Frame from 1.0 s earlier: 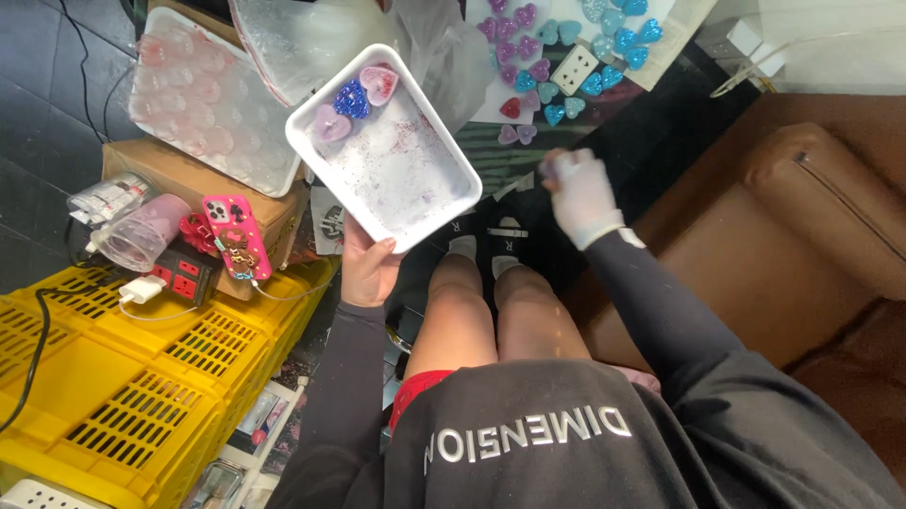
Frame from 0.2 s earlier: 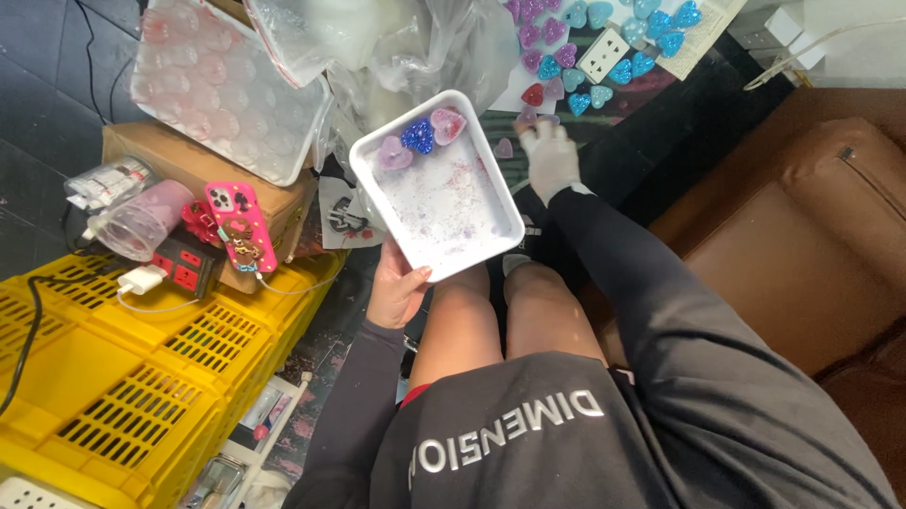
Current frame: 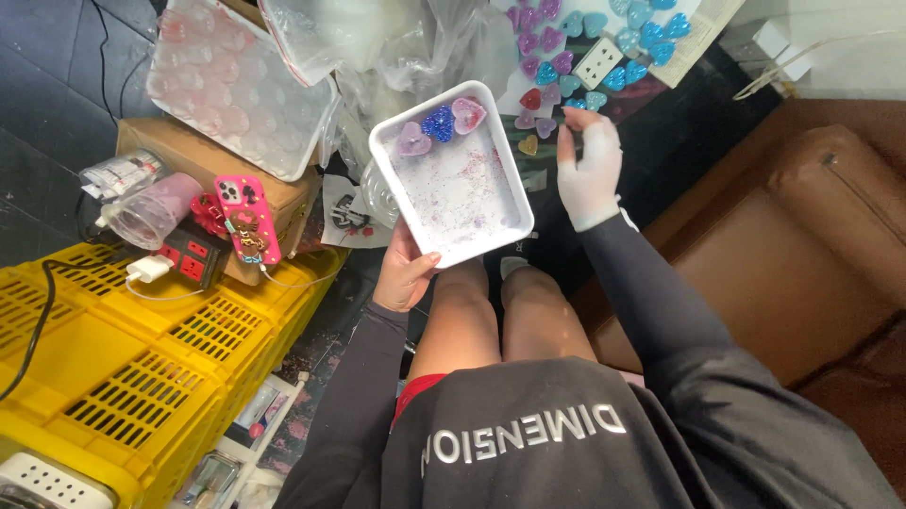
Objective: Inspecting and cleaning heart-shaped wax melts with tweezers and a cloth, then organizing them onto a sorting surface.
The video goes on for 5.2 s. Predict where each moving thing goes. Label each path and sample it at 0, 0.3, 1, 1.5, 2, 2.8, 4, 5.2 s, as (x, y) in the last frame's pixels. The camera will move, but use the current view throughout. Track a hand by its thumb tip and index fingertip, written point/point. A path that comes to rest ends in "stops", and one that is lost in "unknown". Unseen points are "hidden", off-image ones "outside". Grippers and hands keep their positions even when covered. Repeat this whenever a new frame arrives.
white plastic tray: (452, 174) (491, 179) (503, 194) (503, 190) (506, 187) (427, 169) (383, 182) (442, 174)
dark blue glitter wax heart: (439, 124) (487, 127) (509, 145) (514, 163) (514, 160) (577, 156) (486, 159) hidden
pink wax heart: (467, 115) (521, 128) (539, 133) (541, 162) hidden hidden (504, 158) (491, 145)
lilac wax heart: (413, 140) (459, 138) (478, 148) (477, 156) (481, 153) (387, 150) (343, 167) (561, 152)
left hand: (437, 257)/(416, 201) (464, 258)/(447, 198) (471, 268)/(460, 205) (474, 268)/(464, 205) (477, 267)/(466, 203) (423, 256)/(402, 200) (386, 263)/(362, 219) (434, 257)/(417, 205)
right hand: (556, 138)/(559, 116) (511, 173)/(519, 112) (512, 176)/(502, 135) (526, 193)/(523, 140) (521, 181)/(513, 137) (566, 179)/(580, 135) (505, 161)/(512, 138) (546, 163)/(567, 142)

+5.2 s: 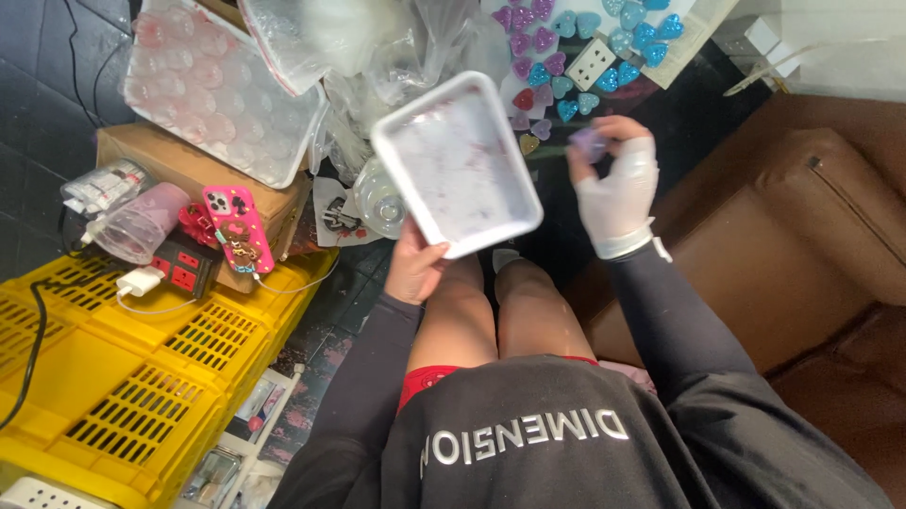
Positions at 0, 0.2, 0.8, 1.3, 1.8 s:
white plastic tray: (457, 165) (429, 152) (436, 162) (437, 168) (346, 275)
lilac wax heart: (587, 143) (613, 159) (556, 102) (528, 99) hidden
left hand: (450, 251)/(430, 197) (427, 238)/(403, 186) (430, 238)/(407, 189) (423, 250)/(400, 199) (345, 356)/(320, 296)
right hand: (570, 154)/(595, 132) (600, 163)/(621, 142) (546, 106)/(583, 84) (535, 164)/(532, 156) (432, 293)/(409, 249)

